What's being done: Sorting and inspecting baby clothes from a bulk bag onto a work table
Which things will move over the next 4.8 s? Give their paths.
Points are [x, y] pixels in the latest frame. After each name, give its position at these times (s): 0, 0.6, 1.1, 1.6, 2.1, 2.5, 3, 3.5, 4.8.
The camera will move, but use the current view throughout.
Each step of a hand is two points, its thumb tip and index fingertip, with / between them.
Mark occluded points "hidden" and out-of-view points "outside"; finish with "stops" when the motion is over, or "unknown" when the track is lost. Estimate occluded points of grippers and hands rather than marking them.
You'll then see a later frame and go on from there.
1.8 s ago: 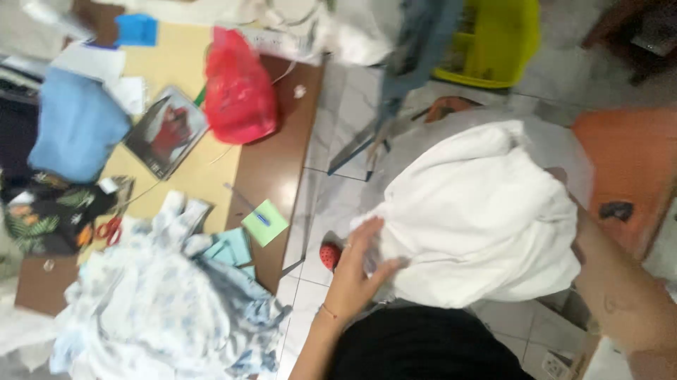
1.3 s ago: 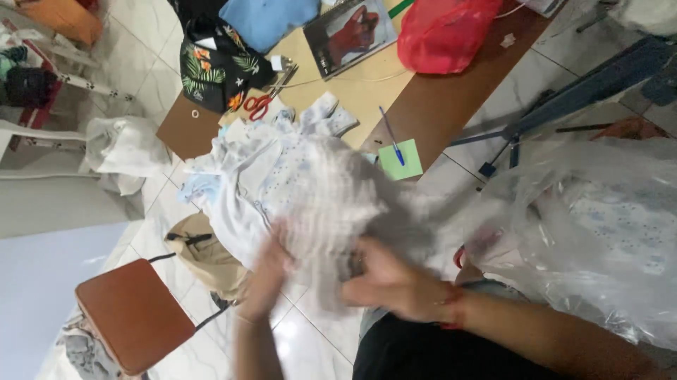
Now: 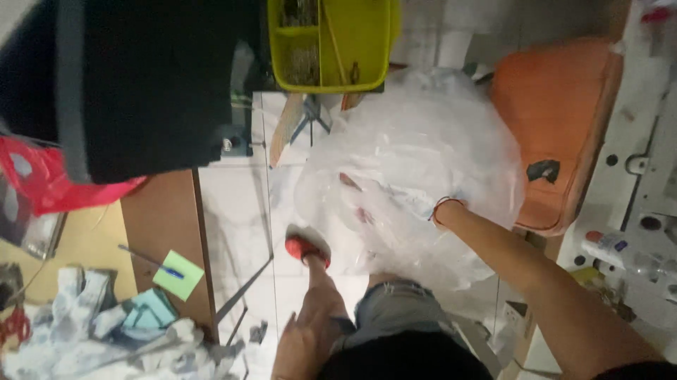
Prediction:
bundle of blue cloud-print baby clothes: [423, 206] [423, 202] [417, 202] [406, 195] [373, 267] [242, 342] [139, 290] [155, 281] [155, 281]
left hand: [328, 333]/[324, 309] [347, 320]/[350, 290] [341, 330]/[337, 300] [343, 323]/[341, 286] [333, 326]/[297, 283] outside/[173, 356] [132, 354]/[104, 337] [40, 315]/[32, 320] unknown
right hand: [435, 210]/[433, 212] [432, 191]/[437, 191] [419, 185]/[436, 179] [438, 176]/[443, 173] [427, 284]/[396, 238] outside/[224, 364] [233, 307]/[220, 276] [272, 298]/[271, 285] [391, 197]/[385, 185]

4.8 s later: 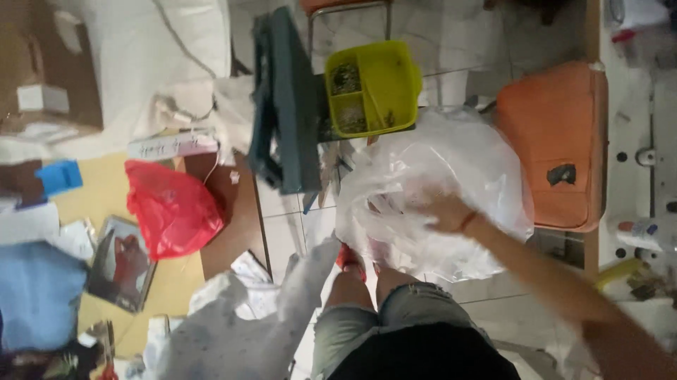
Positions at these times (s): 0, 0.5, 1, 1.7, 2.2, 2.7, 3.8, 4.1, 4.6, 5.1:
large clear plastic bag: [439, 195] [478, 176] [491, 172] [494, 188] [490, 184] stops
small white baby garment with blue print: hidden [332, 307] [319, 313] [317, 294] [337, 271] [340, 261] [331, 261] [332, 245] [322, 244] [323, 233]
right hand: [431, 214]/[424, 205] [517, 146]/[533, 134] [428, 231]/[435, 226] [426, 232]/[443, 242] [360, 117]/[355, 119] [360, 122]/[359, 125] [390, 95]/[384, 90] [396, 94]/[399, 91] [392, 102]/[394, 99] [322, 189]/[325, 176]

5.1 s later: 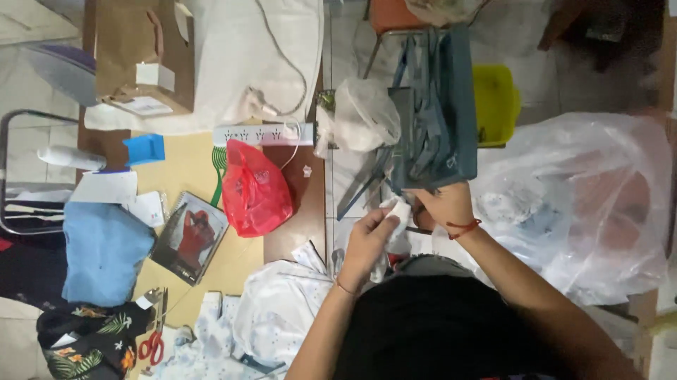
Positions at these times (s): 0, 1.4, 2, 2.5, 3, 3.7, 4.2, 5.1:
small white baby garment with blue print: [396, 227] [394, 193] [396, 193] [407, 225] [439, 253] [428, 250] [423, 246] [431, 248]
left hand: [400, 220]/[401, 219] [397, 186]/[396, 191] [396, 188]/[392, 195] [394, 231]/[388, 248] [431, 240]/[426, 212] [412, 233]/[422, 230] [408, 233]/[414, 232] [415, 234]/[422, 235]
right hand: [408, 183]/[414, 171] [407, 177]/[414, 181] [415, 181]/[419, 169] [425, 225]/[422, 221] [473, 107]/[483, 124] [462, 82]/[465, 94] [441, 140]/[438, 134] [419, 182]/[409, 177]

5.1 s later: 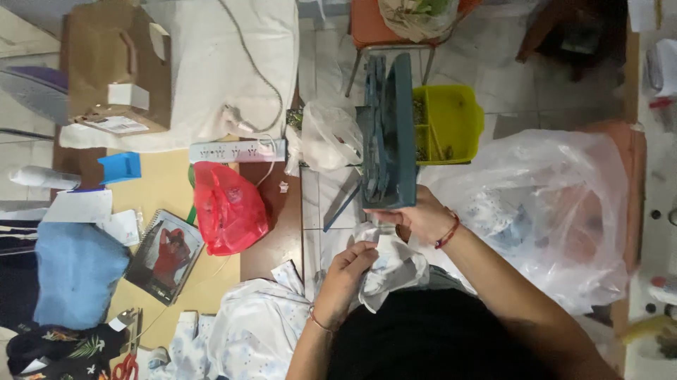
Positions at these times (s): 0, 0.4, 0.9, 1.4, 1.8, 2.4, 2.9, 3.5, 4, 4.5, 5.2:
small white baby garment with blue print: [391, 266] [392, 261] [378, 244] [372, 241] [384, 240] [375, 228] [366, 218] [374, 224] [363, 303] [374, 314] [381, 313]
left hand: [376, 252]/[382, 254] [383, 244]/[384, 251] [368, 230]/[371, 230] [365, 225]/[370, 225] [371, 220]/[373, 220] [364, 204]/[362, 212] [360, 204]/[360, 209] [366, 205]/[366, 207] [339, 255]/[335, 254] [360, 301]/[363, 300] [387, 322]/[372, 317]
right hand: [380, 201]/[373, 196] [459, 132]/[453, 134] [410, 177]/[412, 169] [396, 212]/[392, 204] [389, 219]/[388, 213] [382, 199]/[381, 187] [383, 201]/[384, 182] [384, 206]/[390, 204] [372, 304]/[372, 289] [392, 302]/[379, 313] [401, 295]/[391, 303]

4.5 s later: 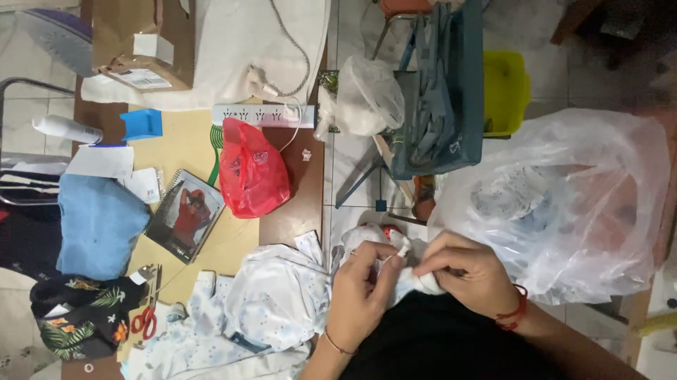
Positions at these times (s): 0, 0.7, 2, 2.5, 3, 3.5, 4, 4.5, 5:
small white baby garment with blue print: [407, 274] [414, 274] [406, 286] [404, 293] [358, 207] [383, 251] [414, 234] [399, 237] [411, 226]
left hand: [395, 260]/[396, 260] [420, 283]/[404, 277] [381, 363]/[395, 357] [384, 243]/[375, 247] [353, 250]/[347, 224] [336, 252]/[333, 257] [378, 238]/[374, 229] [390, 260]/[410, 238] [391, 250]/[397, 239]
right hand: [425, 264]/[413, 274] [435, 258]/[424, 265] [451, 309]/[450, 307] [407, 350]/[420, 351] [389, 232]/[376, 203] [395, 260]/[400, 236] [418, 245]/[424, 247] [440, 248]/[424, 231] [433, 233]/[445, 238]

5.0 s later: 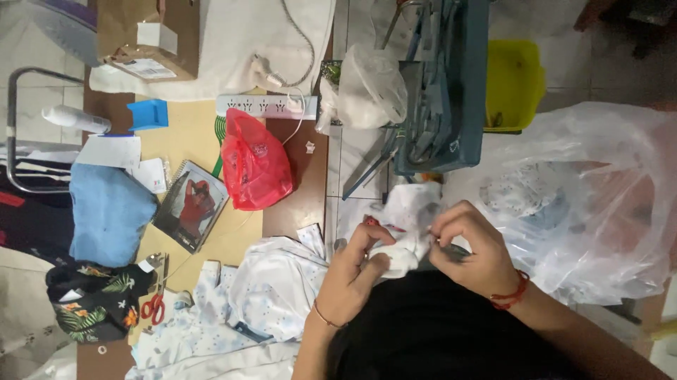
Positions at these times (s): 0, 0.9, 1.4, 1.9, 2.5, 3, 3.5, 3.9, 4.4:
small white baby garment with blue print: [404, 232] [408, 235] [427, 231] [428, 220] [425, 228] [421, 230] [409, 236] [406, 232] [406, 231]
left hand: [382, 257]/[390, 245] [381, 266]/[383, 255] [427, 259]/[415, 240] [420, 243]/[405, 232] [427, 233]/[410, 220] [437, 234]/[437, 228] [426, 237]/[425, 229] [420, 233]/[417, 223] [421, 235]/[422, 228]
right hand: [426, 239]/[439, 245] [421, 253]/[422, 258] [449, 236]/[447, 240] [450, 216]/[445, 225] [447, 217]/[443, 224] [465, 115]/[463, 116] [462, 102]/[464, 113] [438, 163]/[439, 162] [408, 180]/[407, 170]

